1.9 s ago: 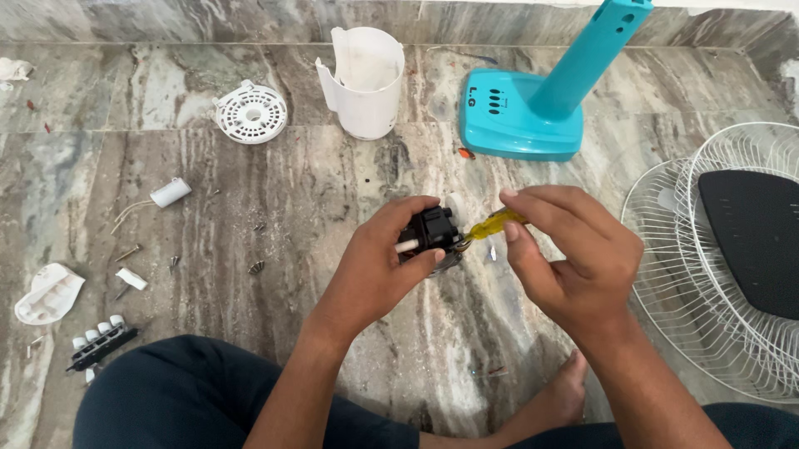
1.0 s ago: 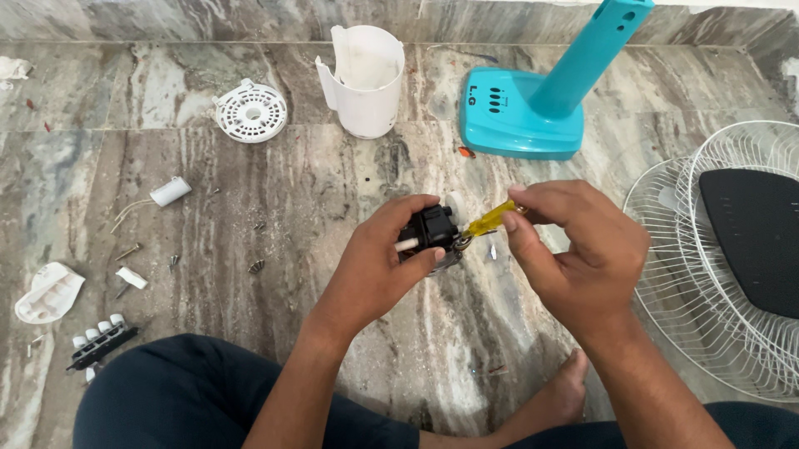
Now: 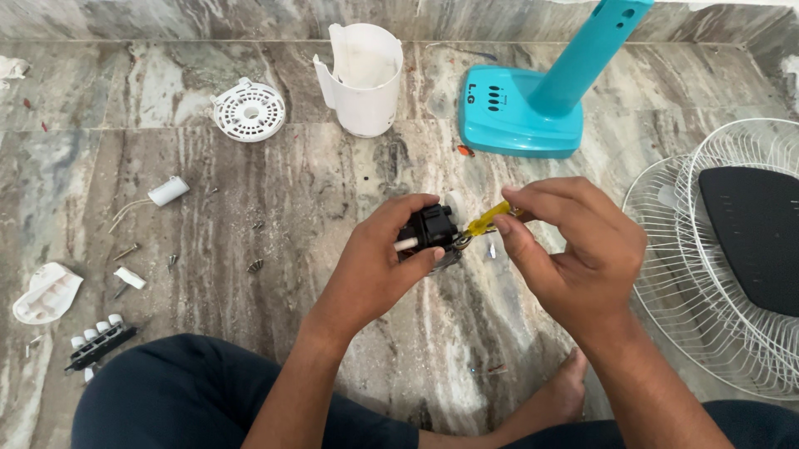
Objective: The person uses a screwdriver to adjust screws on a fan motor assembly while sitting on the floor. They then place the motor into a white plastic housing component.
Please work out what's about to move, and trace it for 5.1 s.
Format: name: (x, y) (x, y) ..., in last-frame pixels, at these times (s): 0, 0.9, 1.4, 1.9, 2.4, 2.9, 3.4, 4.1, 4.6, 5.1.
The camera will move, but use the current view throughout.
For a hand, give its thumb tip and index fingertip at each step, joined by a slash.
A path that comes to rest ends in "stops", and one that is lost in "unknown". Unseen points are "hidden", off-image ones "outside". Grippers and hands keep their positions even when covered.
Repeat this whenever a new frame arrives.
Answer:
yellow screwdriver: (486, 221) (488, 218) (487, 220) (483, 217) (483, 220) (482, 228) (502, 233) (486, 243) stops
right hand: (502, 217)/(513, 192) (505, 213)/(519, 179) (507, 213)/(516, 187) (502, 209)/(509, 181) (502, 220)/(492, 191) (503, 217)/(483, 192) (470, 241)/(472, 228) (456, 246)/(457, 236) (455, 254)/(458, 243) (454, 246)/(452, 237)

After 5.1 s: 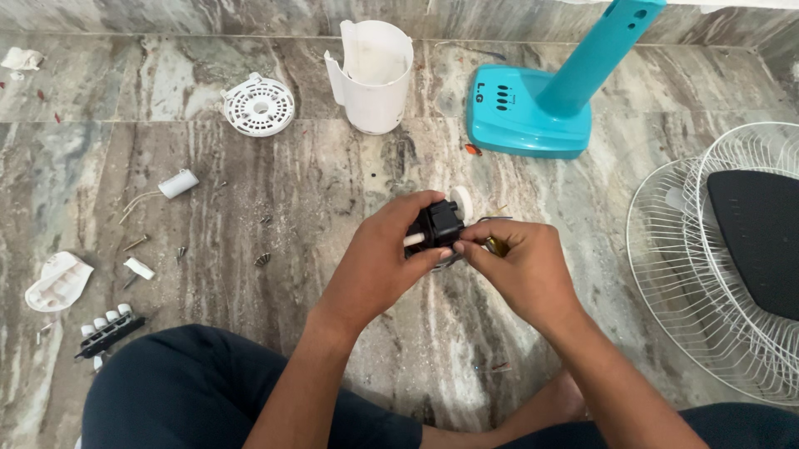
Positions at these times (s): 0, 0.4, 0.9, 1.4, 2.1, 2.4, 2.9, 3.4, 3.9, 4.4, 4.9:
yellow screwdriver: (494, 244) (494, 246) (491, 251) (525, 230) (508, 228) (506, 229) (504, 229) (503, 230) (500, 231) stops
right hand: (462, 247)/(460, 238) (463, 246)/(460, 240) (462, 248)/(461, 239) (501, 229)/(496, 228) (505, 211)/(535, 204) (502, 214)/(531, 206) (502, 213)/(530, 206) (498, 213)/(526, 206) (490, 218)/(520, 209) (502, 237)/(503, 203) (504, 234)/(494, 203)

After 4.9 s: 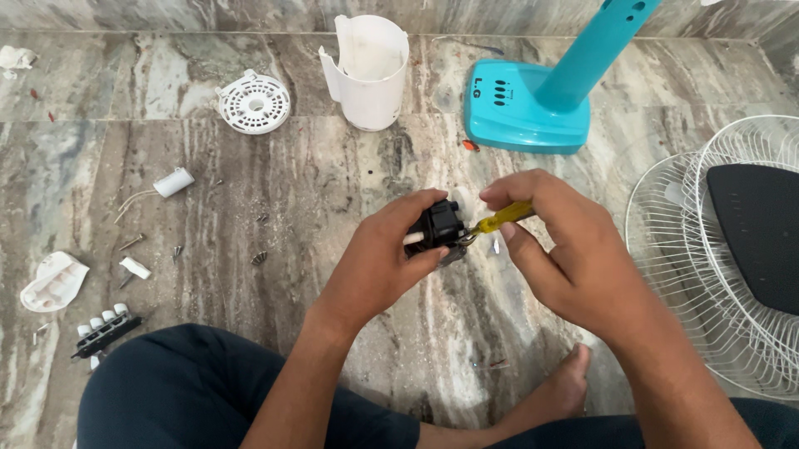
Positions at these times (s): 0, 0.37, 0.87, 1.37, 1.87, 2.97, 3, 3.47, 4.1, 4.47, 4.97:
right hand: (503, 227)/(493, 196) (497, 225)/(497, 192) (498, 226)/(489, 179) (504, 223)/(492, 173) (497, 221)/(497, 170) (493, 222)/(497, 174) (492, 223)/(497, 175) (503, 222)/(495, 188) stops

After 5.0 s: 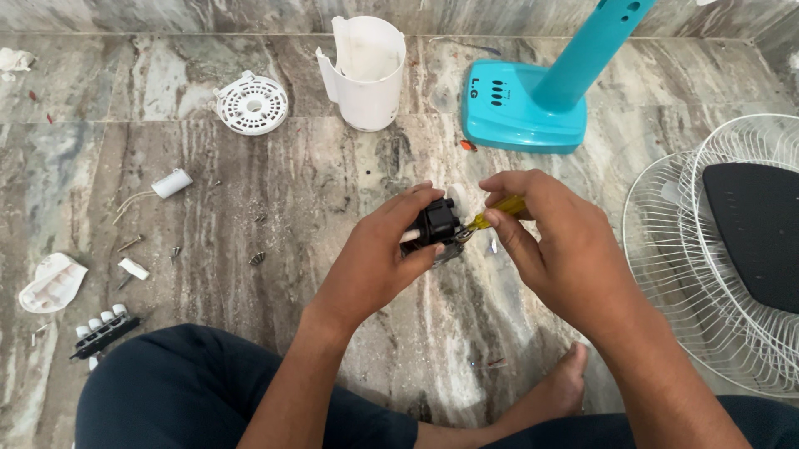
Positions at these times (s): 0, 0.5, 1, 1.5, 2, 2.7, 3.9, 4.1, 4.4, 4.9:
yellow screwdriver: (488, 217) (488, 217) (490, 214) (508, 235) (494, 248) (509, 302) (483, 299) stops
left hand: (441, 249)/(440, 192) (440, 249)/(441, 192) (440, 250)/(439, 193) (435, 251)/(437, 195) (435, 250)/(435, 193) (437, 269)/(436, 201) (439, 256)/(426, 186) (431, 250)/(429, 180) (432, 253)/(429, 179) (442, 258)/(418, 173)
right hand: (488, 220)/(493, 186) (484, 225)/(488, 186) (493, 223)/(494, 186) (488, 247)/(471, 233) (457, 242)/(459, 237) (475, 239)/(469, 241) (485, 242)/(480, 240) (483, 243)/(479, 239) stops

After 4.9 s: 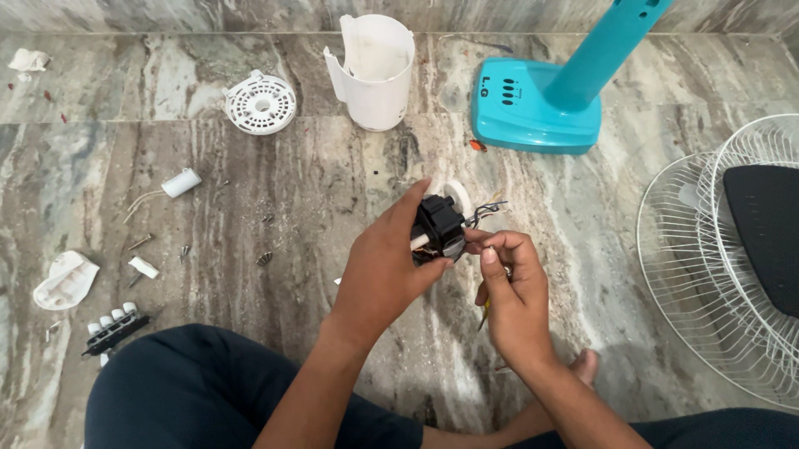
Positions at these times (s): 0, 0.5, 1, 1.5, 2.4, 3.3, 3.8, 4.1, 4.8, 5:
yellow screwdriver: (487, 301) (479, 309) hidden hidden (511, 283) (508, 269) (536, 259) (541, 224) (517, 220) (512, 224)
long thin metal screw: (482, 246) (470, 252) (471, 249) (471, 255) hidden hidden (517, 213) (554, 176) hidden hidden
left hand: (450, 263)/(425, 177) (449, 258)/(425, 175) (446, 255)/(426, 190) (444, 258)/(429, 189) (446, 260)/(443, 195) (445, 260)/(439, 194) (444, 260)/(438, 193) (445, 261)/(440, 194) (446, 265)/(446, 195) (447, 263)/(447, 194)
right hand: (488, 250)/(484, 245) (478, 257)/(475, 256) (478, 256)/(475, 253) (473, 261)/(471, 259) (480, 243)/(477, 235) (472, 247)/(469, 235) (515, 235)/(513, 213) (574, 190)/(569, 169) (540, 200)/(531, 184) (532, 201)/(523, 185)

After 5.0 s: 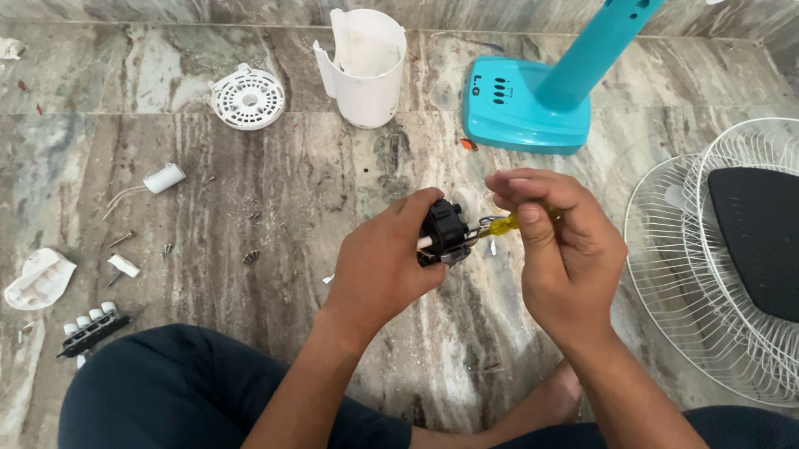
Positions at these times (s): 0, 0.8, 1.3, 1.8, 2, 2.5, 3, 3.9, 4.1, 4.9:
yellow screwdriver: (504, 224) (493, 219) (488, 220) (486, 219) (488, 220) stops
right hand: (524, 202)/(515, 186) (501, 214)/(504, 177) (496, 224)/(497, 186) (495, 226)/(505, 192) (508, 223)/(508, 195) (500, 224)/(524, 198) (501, 226)/(520, 202) (500, 221)/(508, 194) (518, 223)/(509, 199) (504, 216)/(512, 190)

